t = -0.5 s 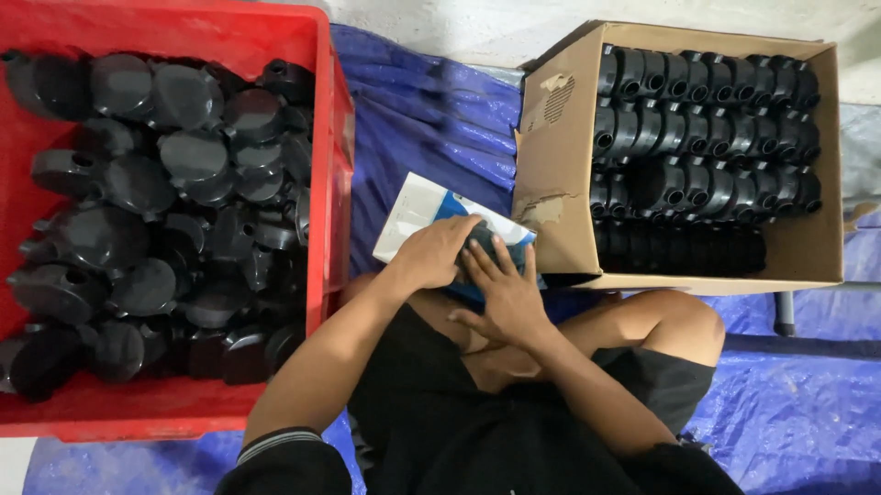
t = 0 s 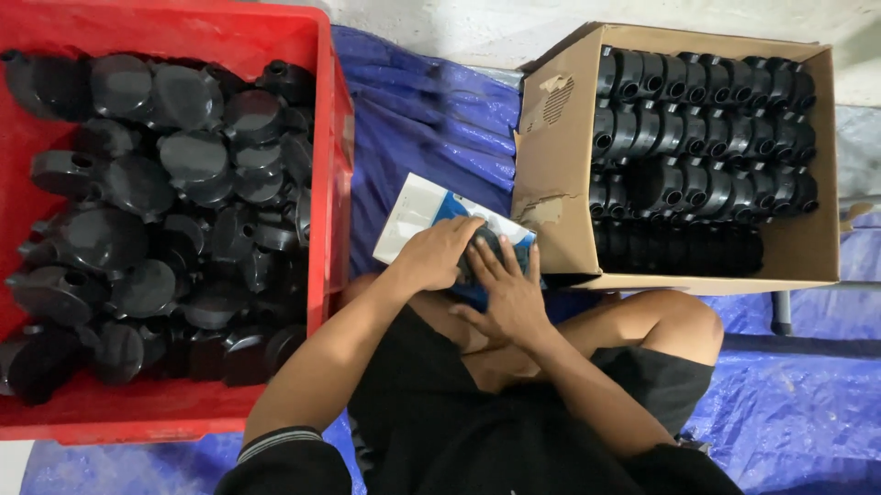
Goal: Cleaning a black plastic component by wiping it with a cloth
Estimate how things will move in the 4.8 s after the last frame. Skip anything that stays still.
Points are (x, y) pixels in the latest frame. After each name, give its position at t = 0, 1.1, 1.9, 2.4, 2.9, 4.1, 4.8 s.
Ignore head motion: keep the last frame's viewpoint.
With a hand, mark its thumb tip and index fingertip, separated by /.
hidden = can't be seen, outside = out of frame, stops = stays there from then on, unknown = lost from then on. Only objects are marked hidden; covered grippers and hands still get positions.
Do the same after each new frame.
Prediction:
small dark gray cloth: (489, 246) (494, 251) (510, 246) (507, 241) (513, 245) (510, 238) (502, 238)
left hand: (457, 272)/(483, 226) (460, 272)/(487, 218) (462, 267)/(489, 204) (483, 279)/(490, 209) (492, 289)/(493, 217) (486, 271)/(480, 220) (475, 268)/(490, 212)
right hand: (451, 316)/(470, 248) (476, 290)/(479, 248) (513, 251)/(511, 229) (508, 239)/(501, 223) (503, 244)/(504, 230) (505, 233)/(506, 223) (488, 233)/(496, 228)

